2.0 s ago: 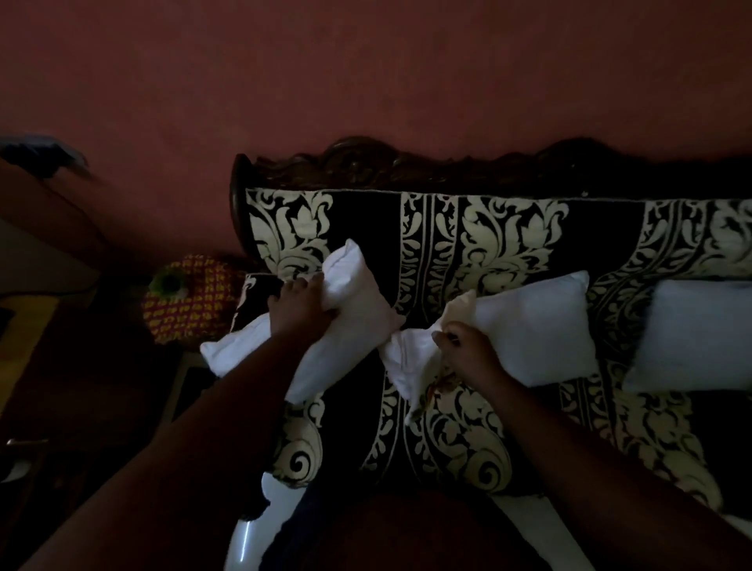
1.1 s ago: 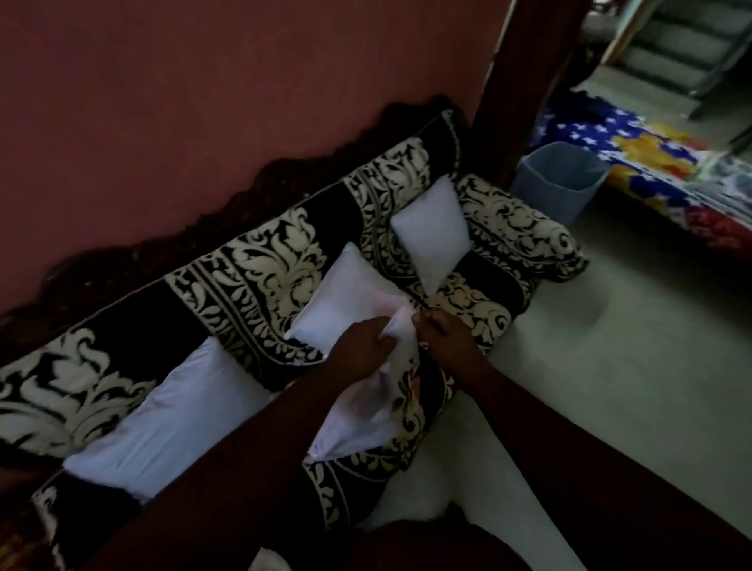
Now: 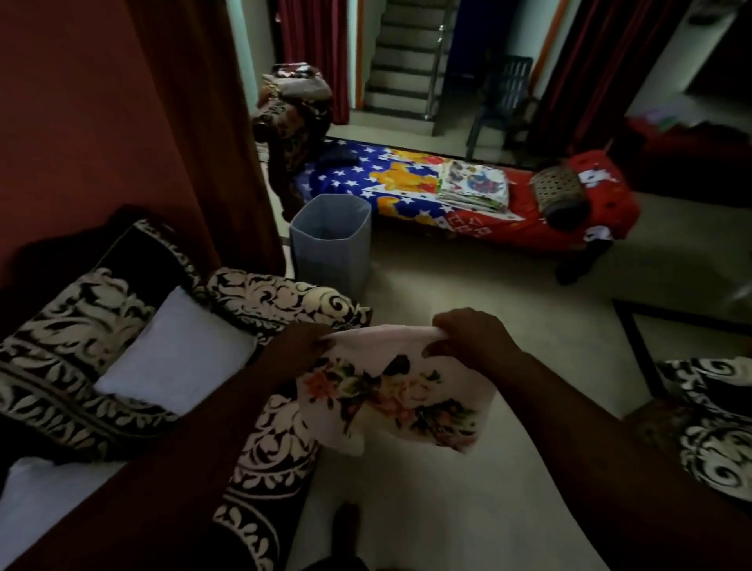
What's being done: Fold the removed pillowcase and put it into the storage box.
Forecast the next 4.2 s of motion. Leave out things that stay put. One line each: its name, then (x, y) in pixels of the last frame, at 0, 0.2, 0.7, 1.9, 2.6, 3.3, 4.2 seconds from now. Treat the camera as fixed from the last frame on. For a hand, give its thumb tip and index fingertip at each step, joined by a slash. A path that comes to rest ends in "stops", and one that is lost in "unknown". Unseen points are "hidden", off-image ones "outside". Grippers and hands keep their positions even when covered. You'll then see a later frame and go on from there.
white floral pillowcase: (394, 386) (410, 336) (464, 256) (415, 132) (403, 131) (352, 156) (339, 180)
left hand: (331, 342)/(333, 336) (345, 292)/(351, 290) (420, 261)/(419, 250) (395, 115)/(396, 112) (392, 120)/(391, 119) (343, 152)/(343, 152) (335, 174)/(330, 181)
right hand: (423, 352)/(440, 339) (454, 315)/(468, 315) (469, 220)/(466, 223) (445, 123)/(437, 118) (406, 105)/(403, 118) (365, 154)/(365, 155) (351, 172)/(355, 174)

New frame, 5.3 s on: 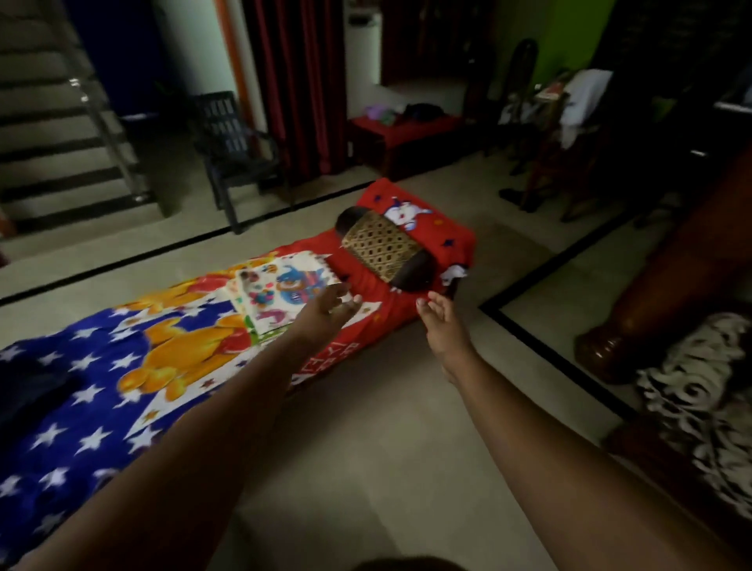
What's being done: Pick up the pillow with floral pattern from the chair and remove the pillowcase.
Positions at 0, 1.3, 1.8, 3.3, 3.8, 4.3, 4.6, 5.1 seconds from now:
left hand: (362, 297)/(351, 287) outside outside outside outside outside outside outside
right hand: (418, 304)/(427, 296) outside outside outside outside outside outside outside

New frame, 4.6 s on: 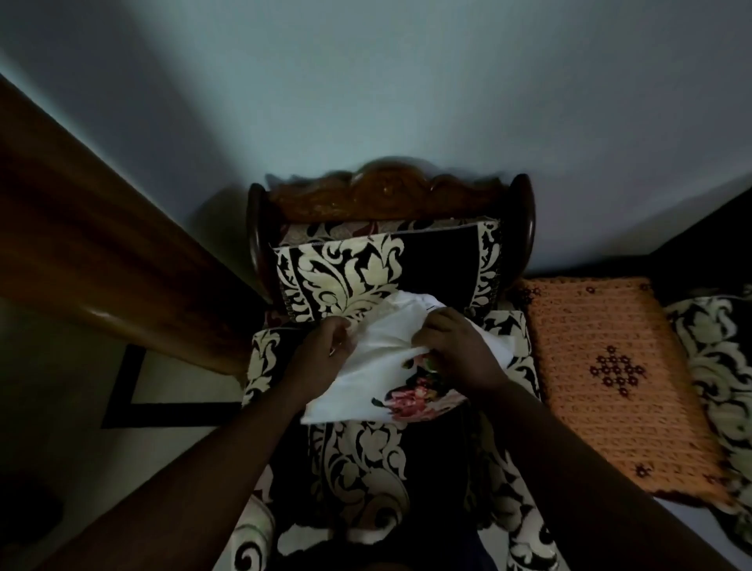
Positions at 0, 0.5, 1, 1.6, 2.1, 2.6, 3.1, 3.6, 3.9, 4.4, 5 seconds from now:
white pillow: (397, 363) (383, 381) (374, 396) (386, 372) (350, 325) (349, 324) (356, 328) (362, 335) (371, 355) (386, 392) (344, 340)
white floral pillowcase: (397, 367) (383, 383) (373, 402) (387, 393) (352, 350) (352, 346) (366, 348) (364, 358) (368, 376) (380, 411) (310, 337)
left hand: (360, 341)/(352, 334) (355, 337)/(361, 348) (366, 338)/(372, 358) (331, 329)/(338, 350) (283, 265)/(292, 282) (326, 347)/(313, 375) (309, 325)/(300, 355) (282, 323)/(297, 332) (322, 348)/(318, 359) (366, 421)/(349, 434) (193, 264)/(183, 264)
right hand: (418, 350)/(416, 345) (425, 339)/(421, 336) (435, 323)/(447, 307) (458, 303)/(454, 305) (315, 426)/(390, 367) (357, 363)/(368, 363) (403, 341)/(400, 356) (421, 341)/(425, 347) (368, 272)/(401, 284) (381, 332)/(375, 317) (364, 358)/(410, 275)

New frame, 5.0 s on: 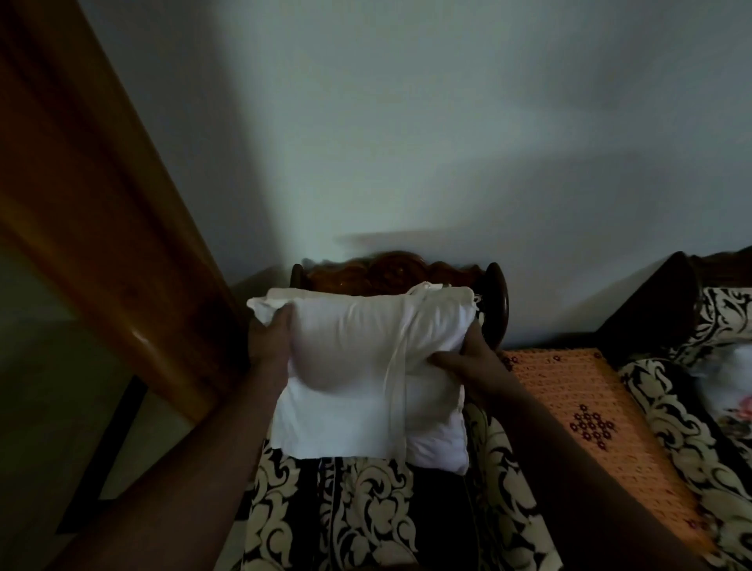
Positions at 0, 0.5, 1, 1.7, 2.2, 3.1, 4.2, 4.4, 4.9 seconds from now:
white pillow: (378, 377) (383, 385) (404, 373) (461, 330) (395, 340) (425, 310) (416, 341) (412, 349) (439, 354)
white floral pillowcase: (350, 374) (350, 383) (334, 370) (384, 318) (366, 332) (325, 331) (346, 339) (344, 341) (349, 343)
left hand: (288, 304)/(270, 308) (263, 305)/(259, 320) (225, 311)/(220, 327) (348, 335)/(353, 341) (341, 327)/(332, 323) (265, 328)/(253, 342) (325, 278)/(313, 281) (330, 278)/(315, 278) (297, 287)/(295, 298)
right hand: (423, 354)/(445, 305) (439, 320)/(452, 311) (498, 301)/(508, 294) (570, 246)/(549, 256) (456, 353)/(460, 350) (478, 323)/(506, 292) (460, 330)/(483, 283) (456, 315)/(500, 277) (495, 314)/(521, 286)

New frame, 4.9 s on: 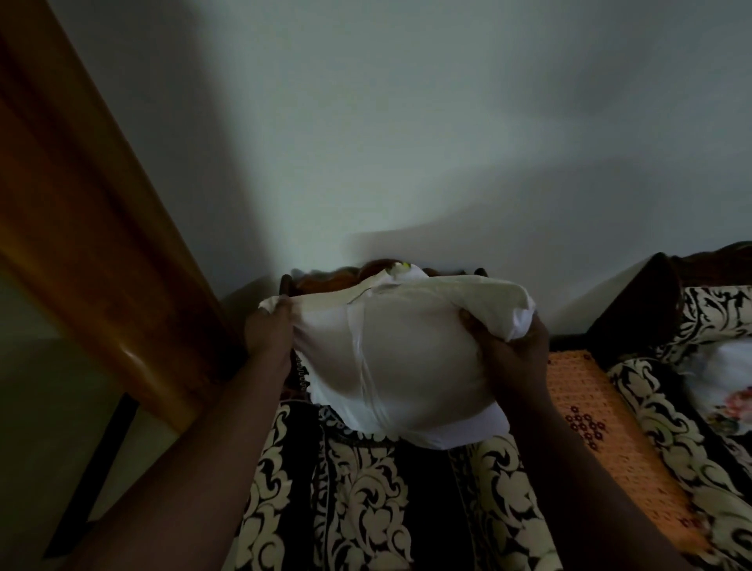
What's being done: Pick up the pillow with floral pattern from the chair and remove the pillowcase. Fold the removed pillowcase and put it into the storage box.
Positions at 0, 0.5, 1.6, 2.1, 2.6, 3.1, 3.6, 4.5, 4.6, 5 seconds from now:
white pillow: (423, 359) (438, 358) (446, 417) (404, 438) (399, 410) stops
white floral pillowcase: (335, 351) (331, 351) (319, 414) (318, 425) (295, 483) outside hidden hidden hidden hidden
left hand: (281, 297)/(281, 308) (313, 286)/(270, 293) (298, 373)/(291, 383) (283, 410)/(281, 421) (252, 450)/(250, 452) outside unknown
right hand: (471, 317)/(496, 290) (478, 320)/(500, 291) (441, 371)/(455, 357) (409, 392)/(412, 388) (314, 467)/(312, 414) outside unknown

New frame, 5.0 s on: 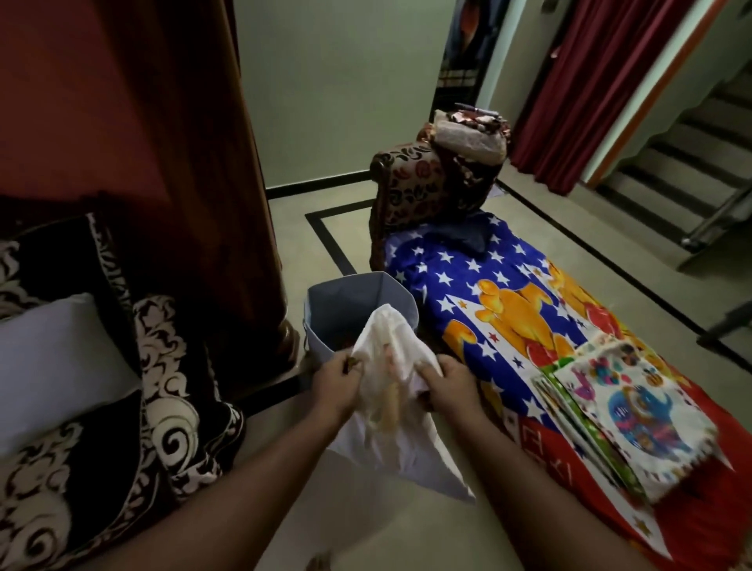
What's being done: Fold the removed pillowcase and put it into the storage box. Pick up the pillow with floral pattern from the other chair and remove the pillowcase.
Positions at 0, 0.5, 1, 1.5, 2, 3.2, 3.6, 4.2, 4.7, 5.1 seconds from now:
white floral pillowcase: (390, 400) (377, 292) (369, 244) (347, 268) (337, 268) hidden hidden hidden hidden hidden
left hand: (359, 364)/(363, 362) (369, 281)/(368, 276) (361, 248)/(370, 246) (352, 269)/(353, 269) (410, 251)/(419, 251) unknown
right hand: (419, 360)/(418, 368) (378, 293)/(373, 289) (389, 245)/(388, 239) (364, 270)/(375, 269) (425, 268)/(444, 280) unknown

